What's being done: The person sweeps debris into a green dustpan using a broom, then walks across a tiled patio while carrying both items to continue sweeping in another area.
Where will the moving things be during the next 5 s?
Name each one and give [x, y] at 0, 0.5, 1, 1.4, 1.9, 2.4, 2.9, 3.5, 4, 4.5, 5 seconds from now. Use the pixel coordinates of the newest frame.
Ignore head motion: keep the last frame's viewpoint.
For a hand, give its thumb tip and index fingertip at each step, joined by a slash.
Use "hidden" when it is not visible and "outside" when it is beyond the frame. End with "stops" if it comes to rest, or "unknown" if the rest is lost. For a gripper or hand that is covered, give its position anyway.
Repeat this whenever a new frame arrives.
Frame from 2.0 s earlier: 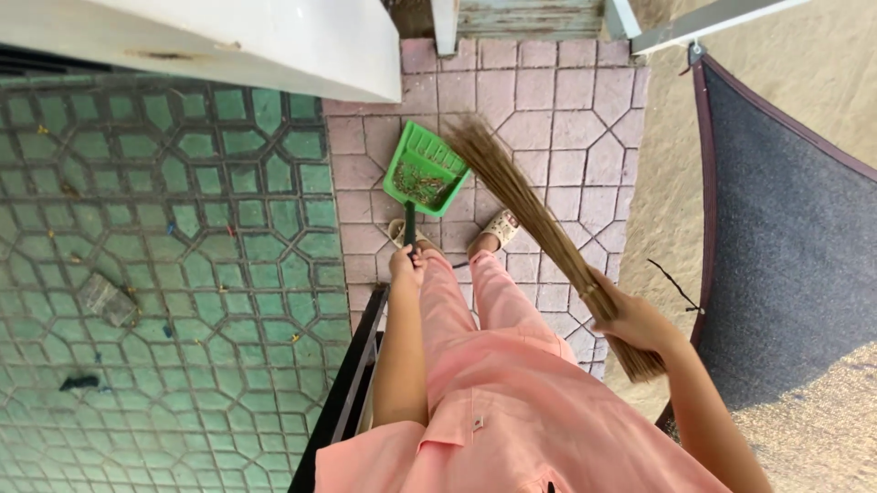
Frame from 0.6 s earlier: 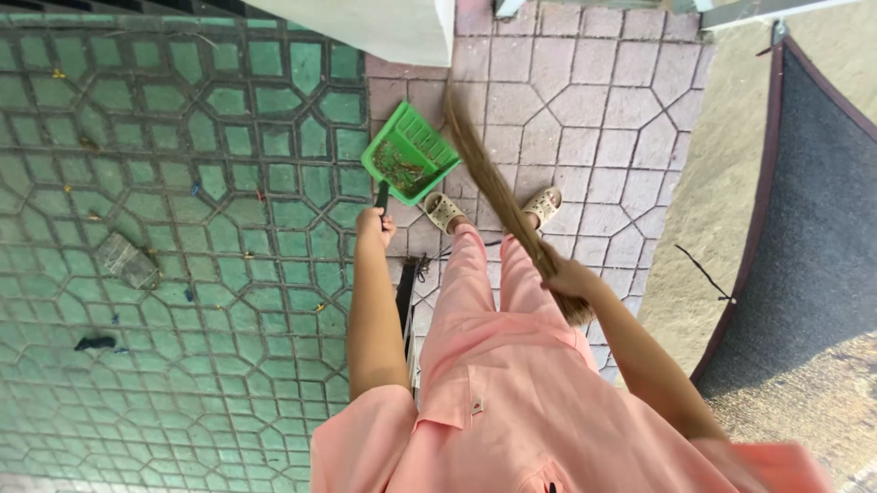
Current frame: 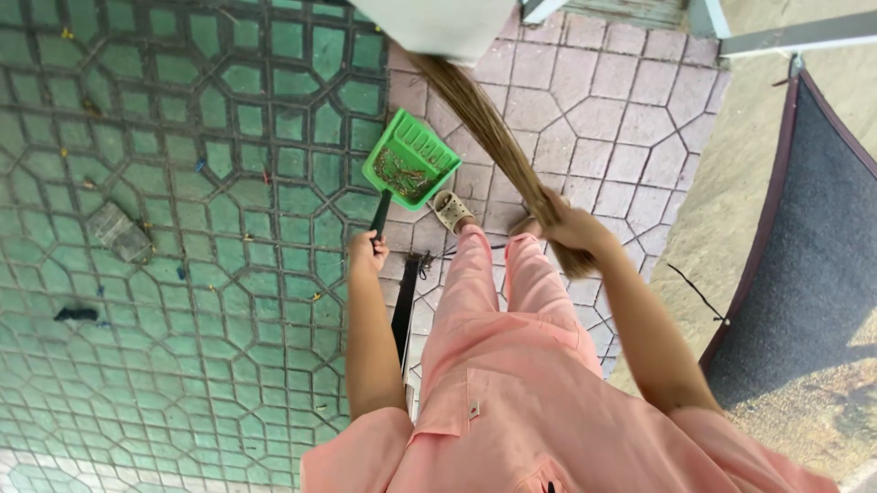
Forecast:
green dustpan with black handle: [408, 166] [392, 171] [390, 178] [389, 183] [394, 177] [401, 169] [420, 170] [438, 192] [444, 191] [476, 193] [539, 213]
brown stick broom: [510, 162] [521, 226] [487, 245] [594, 228] [498, 278] [572, 269] [577, 338] [554, 350] [525, 289] [619, 279] [696, 319]
left hand: [375, 229]/[375, 232] [371, 230]/[372, 234] [371, 239]/[370, 242] [357, 252]/[358, 256] [368, 236]/[367, 237] [374, 220]/[372, 220] [363, 218]/[360, 220] [388, 231]/[385, 233] [392, 236]/[389, 237] [407, 242]/[403, 244] [478, 258]/[472, 261]
right hand: [537, 235]/[544, 181] [581, 321]/[579, 257] [553, 324]/[538, 265] [612, 323]/[628, 268] [526, 350]/[526, 304] [543, 329]/[565, 309] [585, 436]/[593, 391] [570, 435]/[575, 390] [519, 355]/[530, 319] [577, 331]/[606, 312] [664, 400]/[680, 362]

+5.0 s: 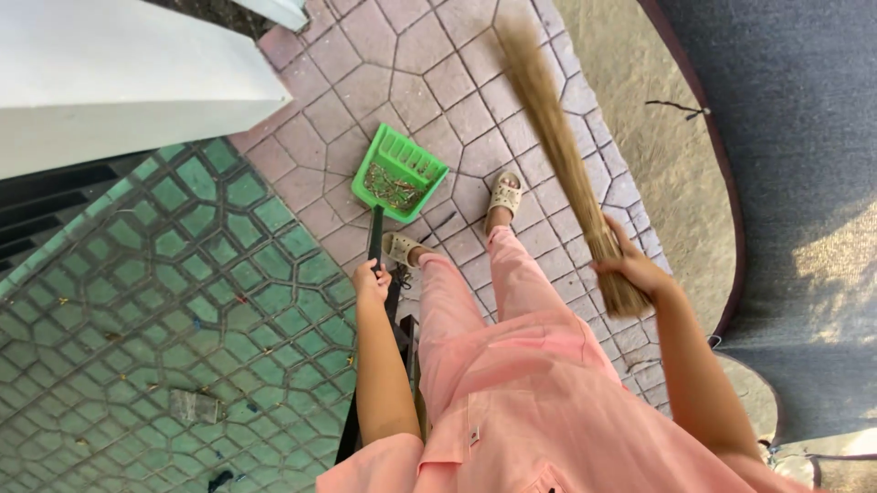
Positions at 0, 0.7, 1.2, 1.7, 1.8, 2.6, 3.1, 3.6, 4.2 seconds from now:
green dustpan with black handle: [397, 181] [395, 175] [389, 174] [380, 138] [372, 129] [344, 78] [332, 59] [340, 77] [330, 77]
brown stick broom: [569, 167] [542, 61] [532, 108] [529, 145] [533, 110] [468, 25] outside outside outside
left hand: [373, 258]/[374, 264] [385, 254]/[385, 256] [388, 248]/[389, 253] [371, 239]/[373, 243] [366, 231]/[369, 236] [337, 163]/[338, 167] [329, 148]/[331, 152] [343, 167]/[348, 172] [346, 160]/[347, 165]
right hand: [589, 271]/[598, 218] [553, 152]/[570, 100] [591, 206]/[581, 150] [591, 223]/[575, 166] [581, 198]/[575, 141] [497, 102]/[510, 46] [487, 80]/[500, 26] [507, 42]/outside [482, 5]/outside

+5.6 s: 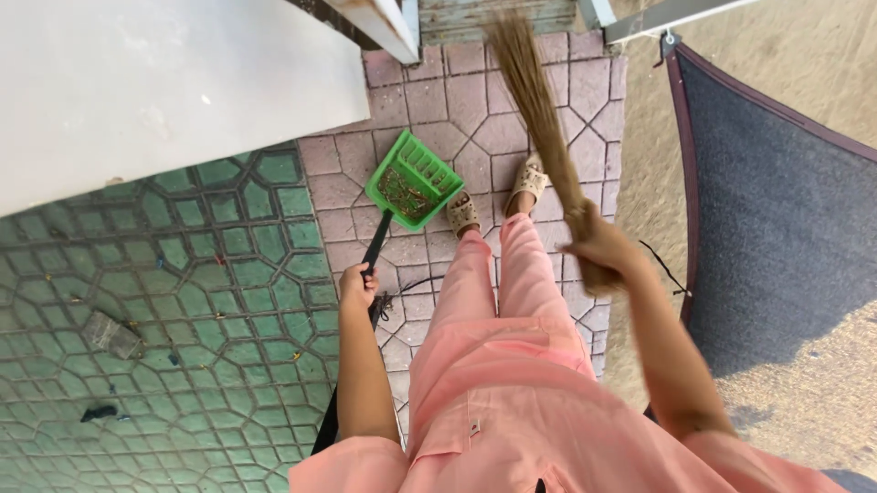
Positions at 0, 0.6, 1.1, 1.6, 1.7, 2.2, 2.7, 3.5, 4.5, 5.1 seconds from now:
green dustpan with black handle: [410, 186] [415, 197] [405, 224] [385, 235] [373, 239] [355, 242] [325, 231] [245, 200] [217, 190] [223, 193]
brown stick broom: [555, 153] [540, 277] [486, 278] [562, 337] [535, 324] [446, 368] [452, 311] [286, 274] [210, 330] [216, 302]
left hand: [366, 263]/[368, 265] [356, 271]/[359, 273] [362, 281]/[362, 283] [322, 298]/[323, 300] [320, 297]/[320, 299] [301, 303]/[302, 304] [273, 306]/[277, 308] [194, 228]/[194, 229] [154, 200]/[154, 200] [150, 204]/[155, 198]
right hand: [557, 250]/[589, 196] [599, 384]/[606, 337] [494, 355]/[509, 334] [543, 414]/[555, 393] [511, 390]/[514, 384] [476, 463]/[488, 422] [465, 395]/[466, 375] [271, 350]/[295, 332] [185, 417]/[229, 383] [161, 374]/[203, 356]

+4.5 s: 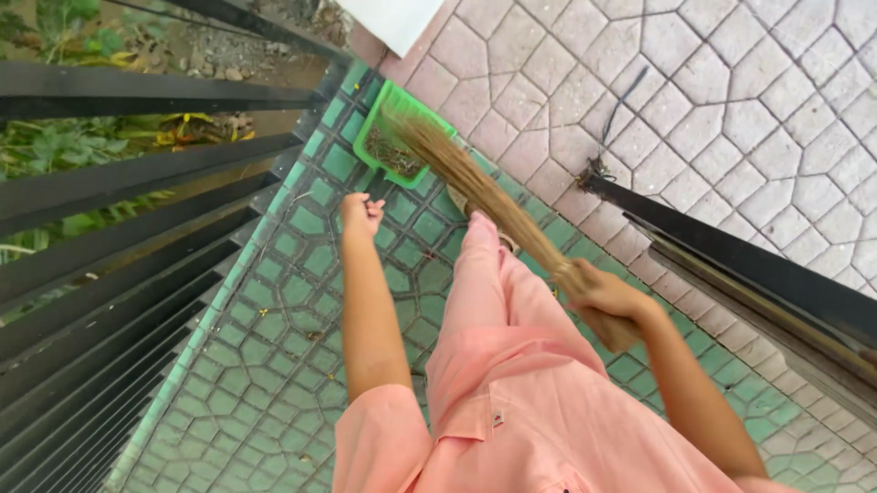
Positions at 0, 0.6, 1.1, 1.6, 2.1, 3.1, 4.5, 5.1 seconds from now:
green dustpan with black handle: [399, 141] [405, 139] [406, 138] [415, 137] [461, 148] [473, 170] [434, 194] [507, 183]
brown stick broom: [510, 222] [484, 217] [518, 159] [541, 244] [546, 245] [630, 238] [541, 284] [577, 250]
left hand: [365, 191]/[365, 194] [365, 194]/[363, 193] [376, 191]/[373, 190] [366, 203]/[364, 204] [424, 213]/[421, 211] [432, 245]/[431, 246] [394, 265]/[398, 268] [463, 238]/[456, 230]
right hand: [568, 306]/[569, 261] [500, 309]/[514, 277] [495, 243]/[525, 208] [549, 358]/[571, 306] [552, 339]/[566, 295] [651, 346]/[661, 286] [613, 380]/[598, 316] [576, 339]/[594, 295]

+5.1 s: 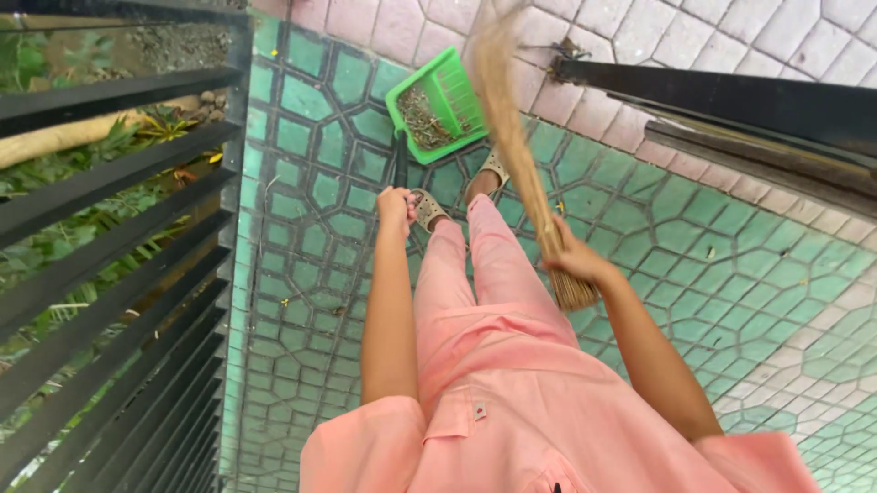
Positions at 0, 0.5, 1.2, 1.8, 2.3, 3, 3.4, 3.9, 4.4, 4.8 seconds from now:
green dustpan with black handle: [434, 114] [445, 110] [448, 106] [455, 121] [456, 119] [482, 65] outside outside outside outside
brown stick broom: [523, 167] [550, 190] [485, 248] [489, 229] [467, 285] [528, 281] [629, 138] outside outside outside
left hand: [406, 190]/[398, 184] [408, 177]/[413, 181] [395, 146]/[394, 146] [394, 170]/[393, 170] [381, 178]/[375, 179] [338, 222]/[341, 214] [401, 109]/[408, 103] outside outside outside
right hand: [543, 266]/[557, 211] [541, 289]/[559, 250] [465, 357]/[496, 308] [456, 315]/[488, 280] [447, 418]/[481, 362] [471, 412]/[519, 353] [571, 287]/[604, 228] [776, 48]/[744, 33] outside outside

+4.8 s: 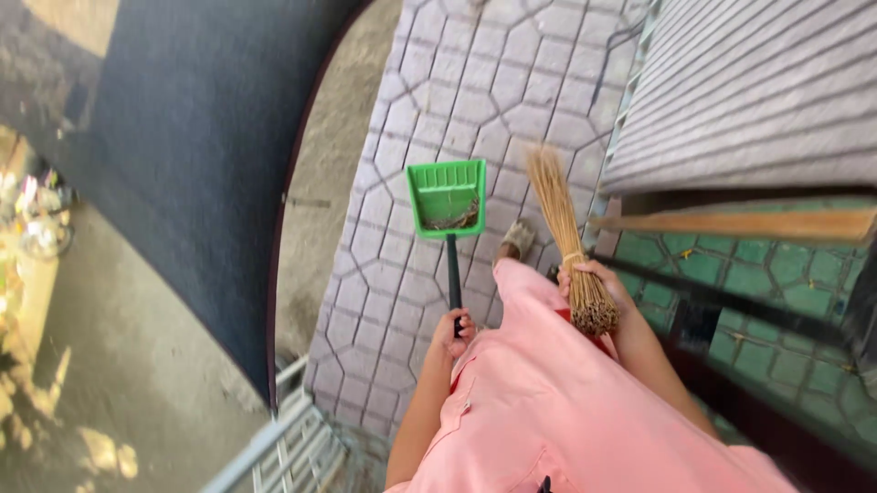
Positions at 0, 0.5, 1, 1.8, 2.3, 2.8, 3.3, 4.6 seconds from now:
green dustpan with black handle: [447, 205] [516, 23] outside outside outside outside outside outside
brown stick broom: [566, 236] [601, 70] outside outside outside outside outside outside
left hand: [467, 310]/[464, 310] [497, 132]/[490, 140] outside outside outside outside outside outside
right hand: [580, 263]/[562, 267] [623, 127]/[592, 130] outside outside outside outside outside outside

